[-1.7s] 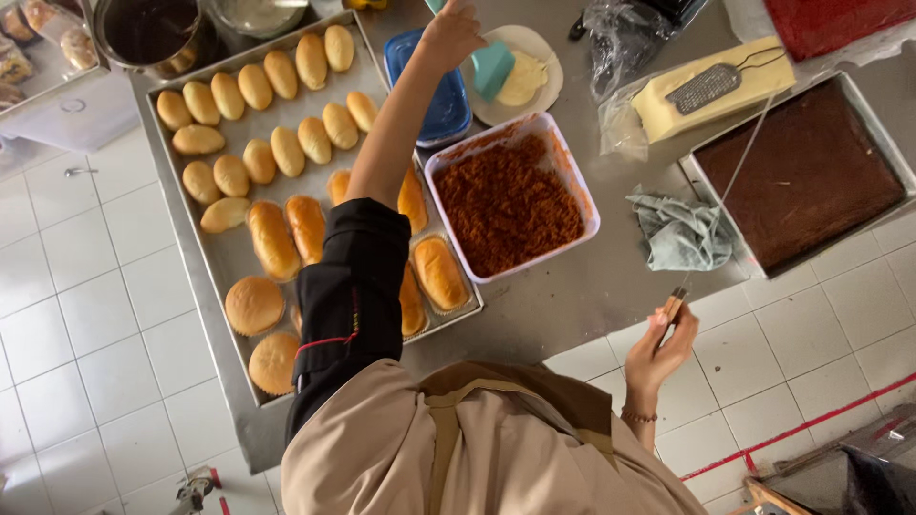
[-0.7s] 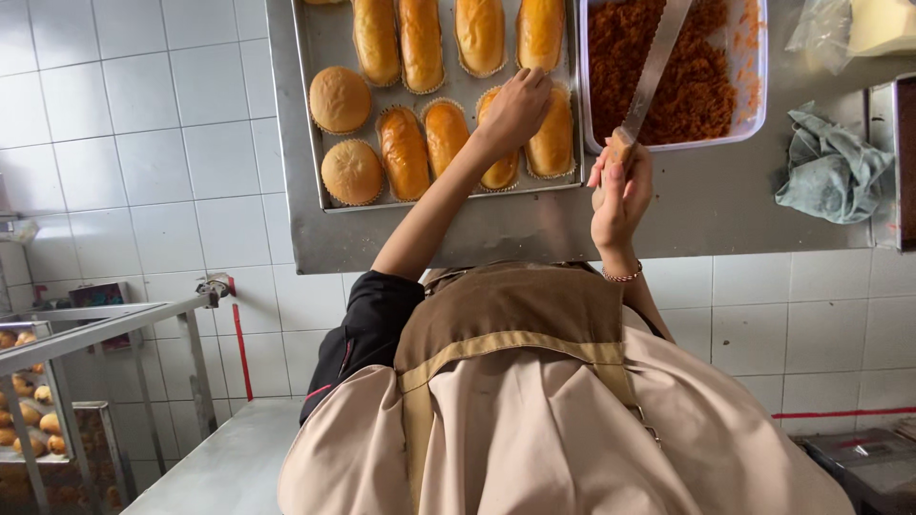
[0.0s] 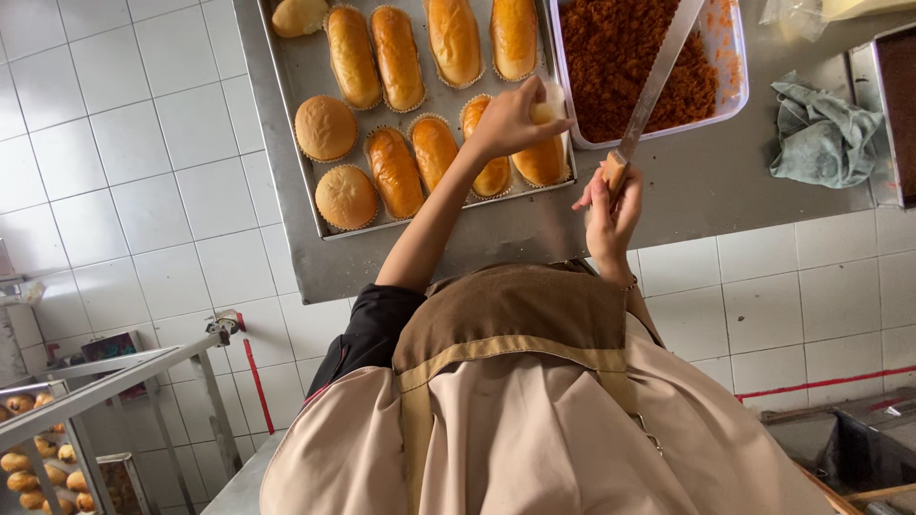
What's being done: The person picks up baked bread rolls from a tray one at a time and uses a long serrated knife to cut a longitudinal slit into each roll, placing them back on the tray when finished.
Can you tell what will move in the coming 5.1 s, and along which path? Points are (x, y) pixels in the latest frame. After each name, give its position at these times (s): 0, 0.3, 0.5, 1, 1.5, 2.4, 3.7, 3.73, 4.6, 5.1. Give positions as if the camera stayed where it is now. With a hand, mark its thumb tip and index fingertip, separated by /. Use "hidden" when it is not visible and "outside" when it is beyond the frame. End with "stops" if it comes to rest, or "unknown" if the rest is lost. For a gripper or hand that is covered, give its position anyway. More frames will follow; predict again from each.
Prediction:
long serrated knife with wooden handle: (654, 86) (652, 87) (652, 88) (540, 83) (475, 90) (478, 89) (468, 124) (469, 124) (483, 134) (477, 136)
wide oblong golden bread roll: (538, 143) (546, 141) (550, 138) (465, 100) (441, 94) (447, 95) (378, 51) (378, 51) (381, 52) (365, 50)
left hand: (569, 130)/(540, 94) (572, 156)/(558, 110) (571, 165)/(552, 118) (445, 84)/(493, 57) (434, 92)/(448, 49) (442, 94)/(448, 47) (365, 45)/(360, 6) (368, 45)/(363, 6) (375, 50)/(367, 4) (359, 49)/(354, 0)
right hand: (599, 179)/(604, 166) (600, 176)/(599, 168) (601, 175)/(600, 167) (548, 177)/(533, 161) (499, 170)/(494, 125) (504, 166)/(498, 124) (531, 220)/(519, 192) (530, 219)/(518, 191) (550, 233)/(535, 212) (544, 234)/(530, 214)

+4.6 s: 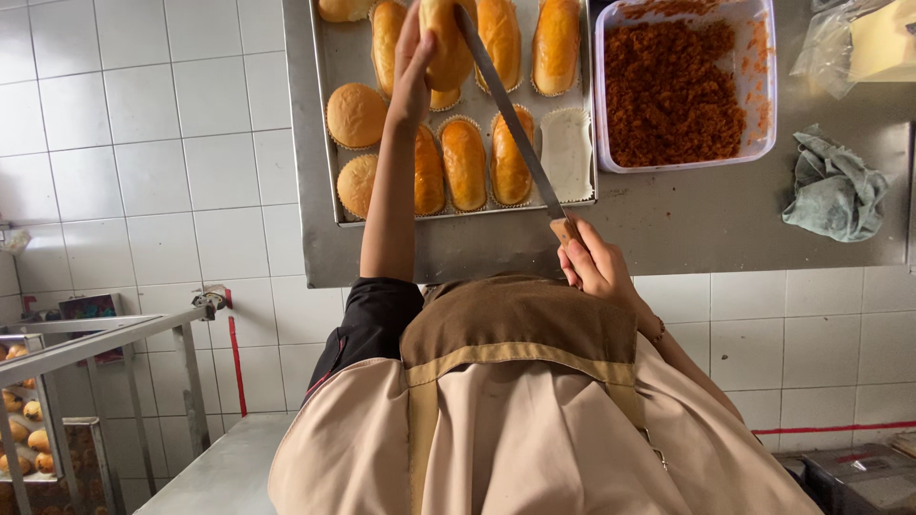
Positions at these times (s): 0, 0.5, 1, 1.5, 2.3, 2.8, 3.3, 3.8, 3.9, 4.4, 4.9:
long serrated knife with wooden handle: (518, 136) (512, 137) (507, 128) (510, 150) (511, 133) (506, 153) (501, 143) (502, 147) (500, 146) (502, 145) (507, 156)
wide oblong golden bread roll: (447, 37) (430, 32) (435, 33) (424, 31) (448, 34) (425, 26) (429, 25) (437, 35) (423, 26) (432, 31) (418, 26)
left hand: (422, 38)/outside (408, 34)/outside (413, 35)/outside (413, 35)/outside (427, 35)/outside (409, 27)/outside (417, 28)/outside (418, 31)/outside (410, 26)/outside (405, 25)/outside (398, 20)/outside
right hand: (572, 241)/(558, 219) (566, 242)/(553, 220) (560, 233)/(547, 210) (561, 242)/(547, 219) (557, 237)/(545, 213) (556, 241)/(543, 217) (553, 237)/(541, 214) (554, 241)/(542, 219) (555, 243)/(543, 222) (557, 240)/(544, 219) (562, 245)/(551, 221)

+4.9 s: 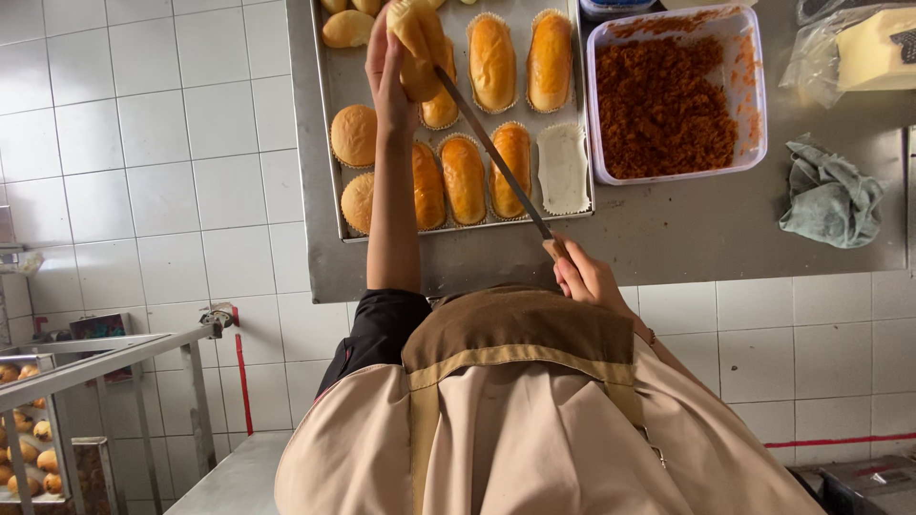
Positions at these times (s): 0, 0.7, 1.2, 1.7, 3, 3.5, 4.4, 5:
long serrated knife with wooden handle: (504, 169) (499, 168) (491, 145) (484, 155) (485, 145) (489, 138) (730, 141) (720, 141)
wide oblong golden bread roll: (417, 49) (425, 51) (433, 40) (396, 34) (426, 54) (440, 49) (569, 147) (569, 164)
left hand: (397, 44)/(398, 8) (399, 42)/(401, 7) (405, 41)/(406, 3) (413, 42)/(374, 9) (416, 43)/(410, 29) (428, 42)/(419, 27) (564, 136)/(542, 96) (516, 122)/(515, 100)
right hand: (559, 254)/(548, 230) (554, 254)/(543, 231) (546, 240)/(538, 215) (546, 247)/(538, 219) (537, 237)/(536, 208) (539, 235)/(538, 204) (681, 236)/(675, 210) (679, 230)/(675, 203)

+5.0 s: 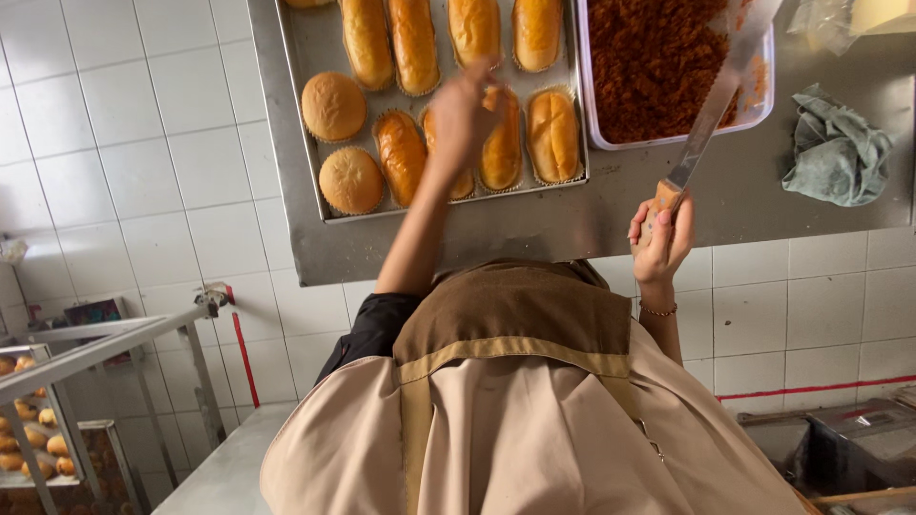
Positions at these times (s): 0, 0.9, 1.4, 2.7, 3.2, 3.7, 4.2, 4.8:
long serrated knife with wooden handle: (711, 109) (616, 76) (628, 81) (655, 81) (642, 83) (548, 78) (544, 75) (488, 92)
oblong golden bread roll: (499, 140) (499, 140) (499, 140) (508, 145) (520, 149) (464, 145) (425, 76) (459, 68)
left hand: (495, 93)/(494, 68) (353, 161)/(337, 151) (477, 167)/(437, 116) (533, 108)/(499, 105) (535, 141)/(535, 102) (471, 146)/(456, 122) (375, 79)/(424, 41) (409, 63)/(425, 11)
right hand: (667, 207)/(664, 176) (597, 175)/(590, 138) (605, 178)/(599, 143) (624, 187)/(613, 158) (616, 184)/(608, 154) (531, 166)/(538, 159) (536, 170)/(538, 153) (519, 190)/(515, 142)

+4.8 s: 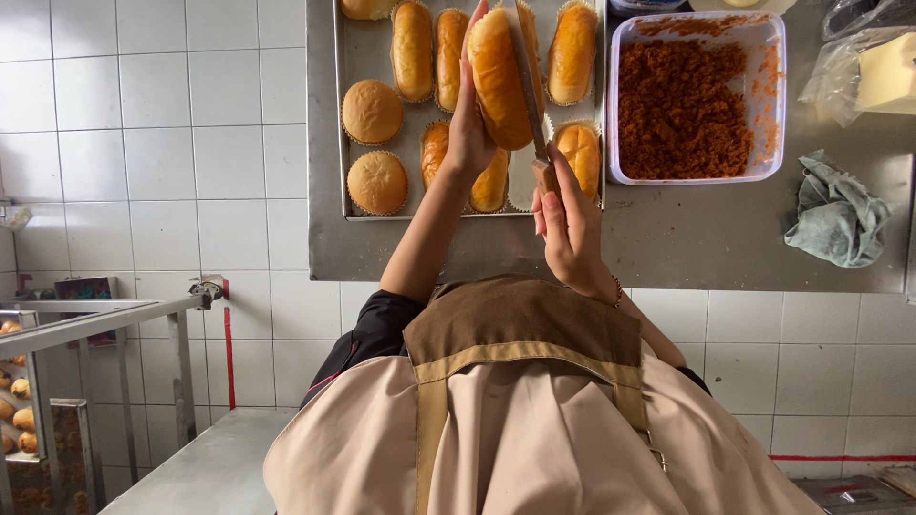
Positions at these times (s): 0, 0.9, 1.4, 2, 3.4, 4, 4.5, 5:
long serrated knife with wooden handle: (531, 97) (514, 102) (525, 98) (510, 141) (528, 168) (524, 175) (526, 177) (511, 169)
oblong golden bread roll: (502, 77) (479, 82) (491, 92) (425, 60) (442, 83) (438, 81) (446, 89) (432, 74)
left hand: (459, 65)/(479, 21) (452, 69)/(465, 28) (467, 78)/(486, 46) (396, 51)/(406, 10) (418, 64)/(432, 38) (420, 66)/(435, 44) (425, 70)/(441, 45) (436, 75)/(419, 38)
right hand: (548, 192)/(550, 146) (546, 194)/(537, 152) (555, 185)/(546, 143) (581, 250)/(567, 215) (604, 266)/(587, 239) (598, 274)/(587, 246) (596, 274)/(585, 246) (575, 266)/(569, 236)

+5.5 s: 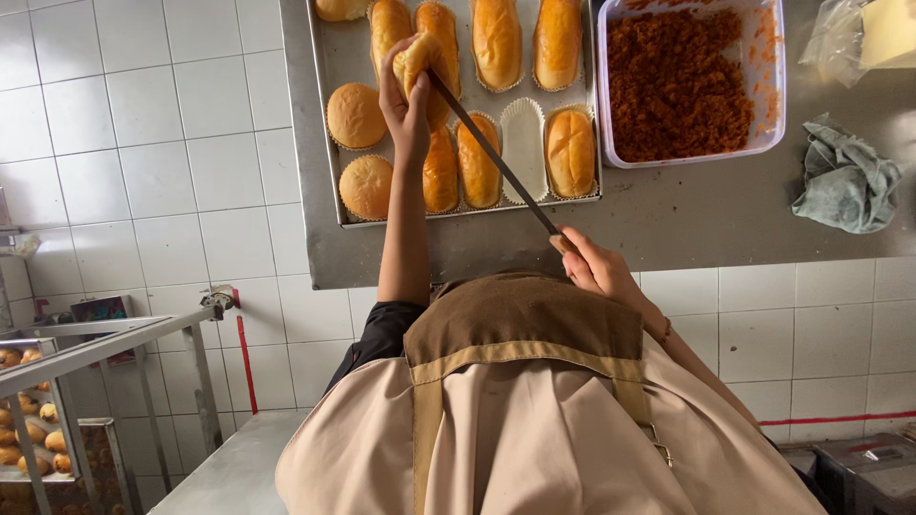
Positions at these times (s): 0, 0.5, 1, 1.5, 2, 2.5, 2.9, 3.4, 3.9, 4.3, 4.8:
long serrated knife with wooden handle: (498, 162) (487, 163) (485, 164) (489, 171) (486, 161) (481, 158) (491, 150) (478, 163) (471, 148) (472, 148) (612, 123)
oblong golden bread roll: (421, 80) (410, 73) (402, 65) (398, 66) (413, 70) (395, 52) (422, 43) (384, 55) (389, 52) (390, 51) (460, 69)
left hand: (419, 74)/(406, 41) (409, 69)/(396, 36) (400, 63)/(387, 32) (389, 58)/(380, 24) (402, 58)/(396, 25) (384, 43)/(380, 9) (428, 60)/(412, 35) (392, 58)/(373, 39) (391, 56)/(375, 36) (381, 51)/(375, 36) (453, 65)/(437, 43)
right hand: (568, 257)/(562, 229) (558, 254)/(551, 226) (558, 255)/(551, 228) (561, 257)/(555, 232) (556, 251)/(551, 226) (548, 246)/(542, 221) (551, 241)/(542, 217) (547, 249)/(543, 223) (537, 238)/(533, 211) (535, 235)/(532, 209) (615, 228)/(607, 210)

